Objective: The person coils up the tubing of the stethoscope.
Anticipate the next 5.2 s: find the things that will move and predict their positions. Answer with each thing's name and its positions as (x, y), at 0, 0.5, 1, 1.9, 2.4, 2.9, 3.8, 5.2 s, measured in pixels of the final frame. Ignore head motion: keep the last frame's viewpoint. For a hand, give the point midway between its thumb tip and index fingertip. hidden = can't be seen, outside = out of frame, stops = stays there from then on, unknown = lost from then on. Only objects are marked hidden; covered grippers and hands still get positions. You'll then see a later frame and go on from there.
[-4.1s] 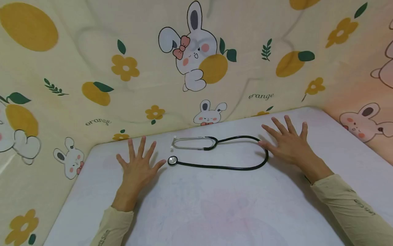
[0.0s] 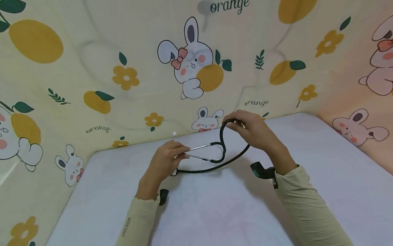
black stethoscope: (221, 150) (228, 150) (216, 133) (197, 113) (173, 120) (194, 134) (232, 155) (220, 149)
left hand: (193, 153) (207, 154) (196, 141) (176, 130) (162, 129) (185, 141) (217, 162) (208, 154)
right hand: (229, 125) (222, 129) (204, 138) (237, 111) (205, 150) (204, 147) (233, 118) (222, 138)

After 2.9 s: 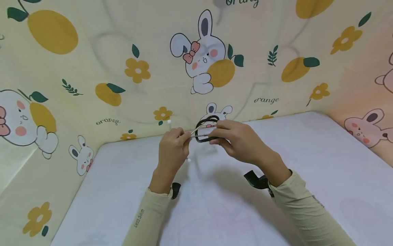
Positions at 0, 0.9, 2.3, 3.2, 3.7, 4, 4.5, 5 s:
black stethoscope: (204, 130) (242, 151) (231, 145) (202, 125) (207, 133) (220, 140) (230, 147) (246, 156)
left hand: (194, 136) (227, 158) (218, 150) (192, 127) (202, 133) (217, 146) (225, 153) (237, 158)
right hand: (214, 142) (245, 114) (233, 134) (201, 147) (214, 142) (222, 134) (224, 132) (232, 138)

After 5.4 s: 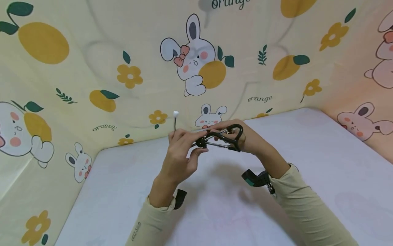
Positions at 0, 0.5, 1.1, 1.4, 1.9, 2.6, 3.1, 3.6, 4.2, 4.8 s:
black stethoscope: (218, 137) (184, 120) (178, 120) (181, 123) (186, 124) (206, 136) (219, 142) (225, 149) (227, 149) (214, 138)
left hand: (211, 140) (178, 123) (174, 121) (177, 123) (183, 126) (204, 137) (216, 148) (221, 154) (223, 153) (208, 142)
right hand: (214, 134) (208, 138) (196, 154) (200, 150) (206, 145) (214, 138) (219, 132) (220, 131) (222, 126) (219, 124)

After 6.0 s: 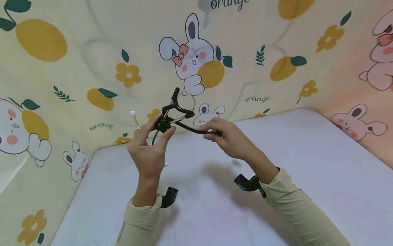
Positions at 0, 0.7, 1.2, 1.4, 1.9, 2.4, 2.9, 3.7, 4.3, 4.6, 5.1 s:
black stethoscope: (174, 118) (169, 117) (168, 120) (170, 122) (177, 123) (202, 137) (217, 148) (220, 148) (216, 146) (205, 135) (184, 123)
left hand: (171, 120) (168, 119) (167, 123) (170, 124) (178, 127) (201, 138) (216, 153) (220, 153) (213, 148) (202, 138) (184, 126)
right hand: (204, 135) (204, 130) (204, 141) (202, 147) (202, 149) (210, 133) (217, 127) (221, 125) (216, 128) (217, 127) (207, 140)

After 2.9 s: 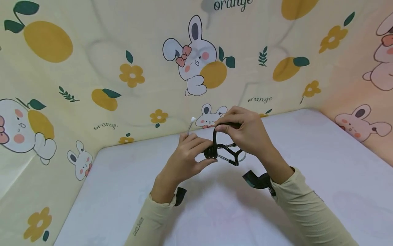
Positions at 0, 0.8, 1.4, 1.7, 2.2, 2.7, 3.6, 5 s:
black stethoscope: (220, 148) (223, 148) (219, 146) (208, 135) (187, 123) (180, 121) (183, 122) (195, 131)
left hand: (218, 153) (222, 153) (216, 148) (204, 138) (187, 126) (179, 121) (181, 123) (197, 133)
right hand: (219, 127) (224, 125) (219, 128) (219, 127) (210, 140) (204, 146) (201, 160) (210, 142)

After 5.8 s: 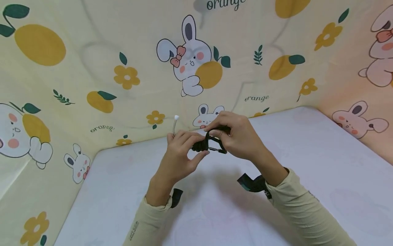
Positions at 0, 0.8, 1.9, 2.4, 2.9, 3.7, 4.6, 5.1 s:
black stethoscope: (207, 142) (215, 151) (186, 128) (191, 129) (189, 125) (193, 121) (198, 122) (202, 123)
left hand: (209, 146) (218, 157) (188, 126) (195, 128) (192, 125) (193, 124) (199, 128) (204, 130)
right hand: (211, 133) (217, 135) (202, 151) (203, 145) (202, 141) (207, 134) (215, 114) (220, 115)

